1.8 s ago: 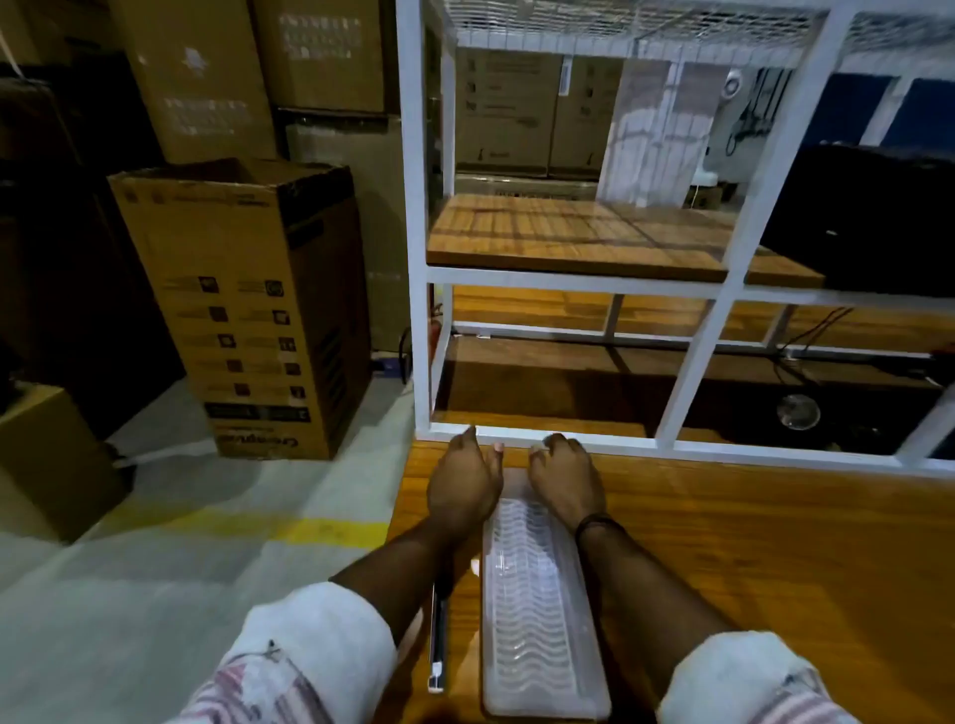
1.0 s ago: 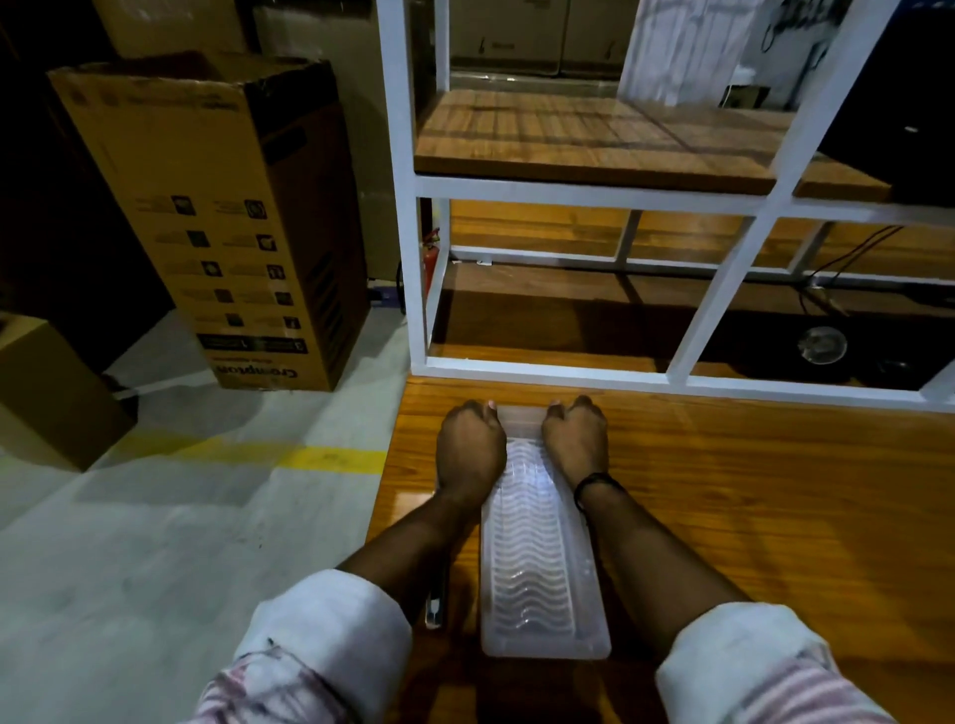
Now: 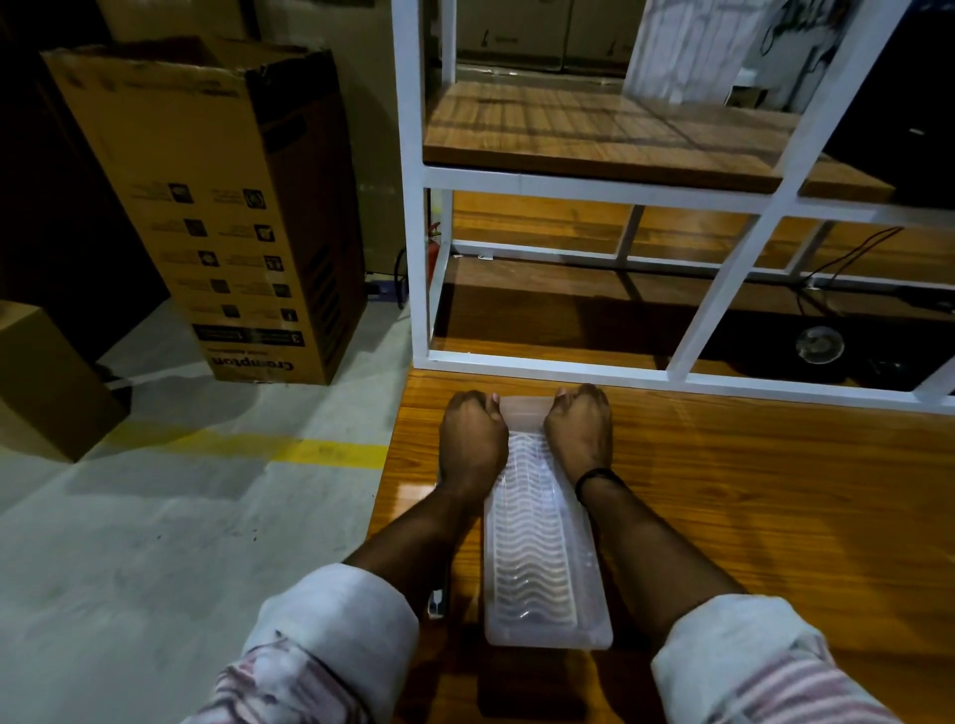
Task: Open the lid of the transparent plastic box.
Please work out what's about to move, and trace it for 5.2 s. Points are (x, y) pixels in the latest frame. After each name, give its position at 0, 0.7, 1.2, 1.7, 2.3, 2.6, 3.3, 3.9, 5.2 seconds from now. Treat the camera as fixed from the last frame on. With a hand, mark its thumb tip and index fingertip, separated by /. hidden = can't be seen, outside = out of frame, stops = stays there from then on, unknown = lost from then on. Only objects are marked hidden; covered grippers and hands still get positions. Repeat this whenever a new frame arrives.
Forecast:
transparent plastic lid: (542, 517) (538, 518) (537, 517) (538, 522) (533, 491) (532, 492) (536, 484) (551, 474) (633, 515)
left hand: (489, 390)/(492, 409) (498, 462)/(497, 463) (501, 468)/(494, 459) (522, 540)/(512, 514) (517, 510)/(478, 476) (515, 513)/(478, 479) (526, 522)/(506, 489) (505, 525)/(514, 493) (499, 530)/(503, 516)
right hand: (566, 387)/(572, 395) (571, 462)/(578, 482) (572, 460)/(581, 476) (573, 529)/(581, 537) (560, 510)/(585, 523) (560, 516)/(587, 512) (486, 584)/(548, 538) (483, 552)/(543, 502) (672, 581)/(685, 512)

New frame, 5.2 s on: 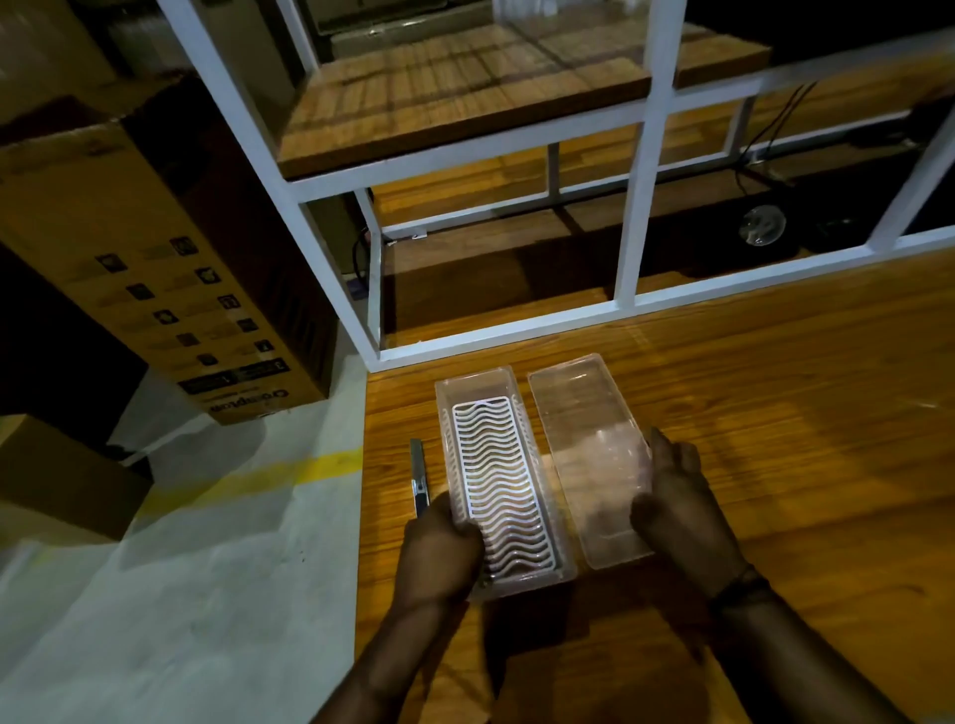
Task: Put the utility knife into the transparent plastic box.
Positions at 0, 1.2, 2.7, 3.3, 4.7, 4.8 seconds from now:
transparent plastic lid: (597, 457) (580, 469) stops
silver utility knife: (421, 490) (425, 510) (411, 499) (410, 519) (454, 476) (456, 477)
left hand: (468, 512)/(473, 495) (436, 541)/(412, 540) (426, 532)/(407, 527) (413, 534)/(419, 547) (473, 572)/(462, 498) (486, 590)/(446, 478)
right hand: (644, 508)/(646, 439) (585, 511)/(581, 477) (572, 503)/(561, 470) (542, 496)/(529, 469) (440, 463)/(444, 468) (443, 464)/(446, 467)

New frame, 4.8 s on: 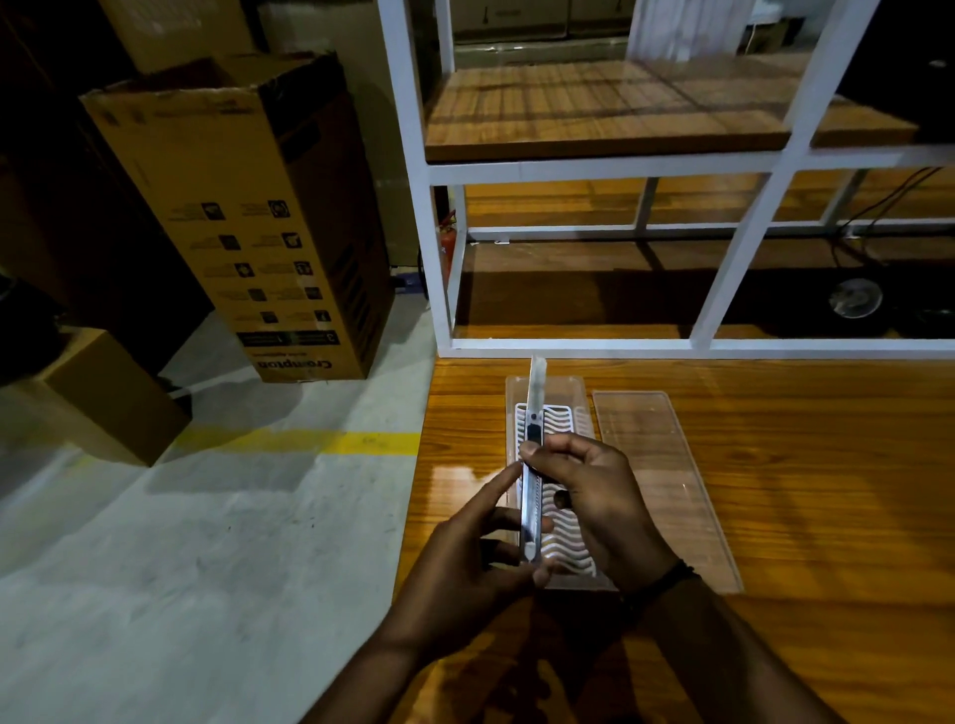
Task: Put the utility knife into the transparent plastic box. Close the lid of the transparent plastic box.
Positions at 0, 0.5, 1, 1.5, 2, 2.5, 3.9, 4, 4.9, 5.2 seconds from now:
transparent plastic lid: (661, 485) (661, 485) (661, 485) (661, 485) (661, 485) (661, 485) (661, 485) (661, 485) (641, 441) (574, 423)
silver utility knife: (533, 463) (537, 462) (537, 457) (539, 459) (541, 457) (544, 460) (540, 476) (547, 485) stops
left hand: (550, 572)/(529, 459) (556, 578)/(532, 441) (554, 556)/(529, 442) (556, 549)/(529, 437) (556, 549)/(529, 438) (560, 553)/(539, 451) (538, 554)/(520, 461) stops
right hand: (523, 448)/(523, 451) (531, 449)/(525, 440) (531, 464)/(524, 446) (535, 486)/(528, 465) (542, 471)/(528, 469) (544, 477)/(537, 478) (552, 484)/(551, 445) (583, 474)/(581, 445) (652, 472)/(632, 431) (569, 498)/(587, 424)

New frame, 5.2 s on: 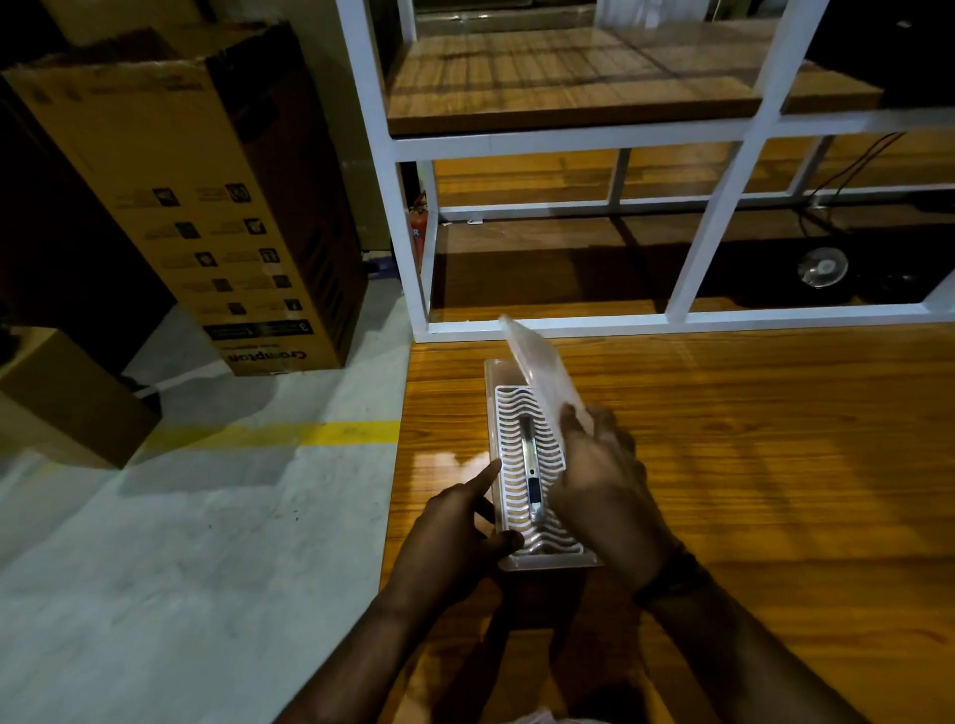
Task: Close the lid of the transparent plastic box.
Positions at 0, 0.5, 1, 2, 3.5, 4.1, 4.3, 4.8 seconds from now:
transparent plastic lid: (555, 403) (538, 447) (539, 456) (542, 457) (543, 454) (541, 477) (542, 476) (537, 460)
left hand: (521, 537)/(507, 444) (515, 528)/(507, 447) (500, 526)/(491, 509) (494, 509)/(501, 509) (499, 435)/(494, 360) (513, 489)/(510, 434) (521, 593)/(513, 469) (511, 575)/(512, 450)
right hand: (552, 478)/(568, 403) (500, 486)/(538, 428) (573, 489)/(585, 474) (592, 485)/(599, 510) (555, 413)/(552, 357) (580, 491)/(570, 450) (600, 584)/(579, 474) (588, 579)/(570, 463)

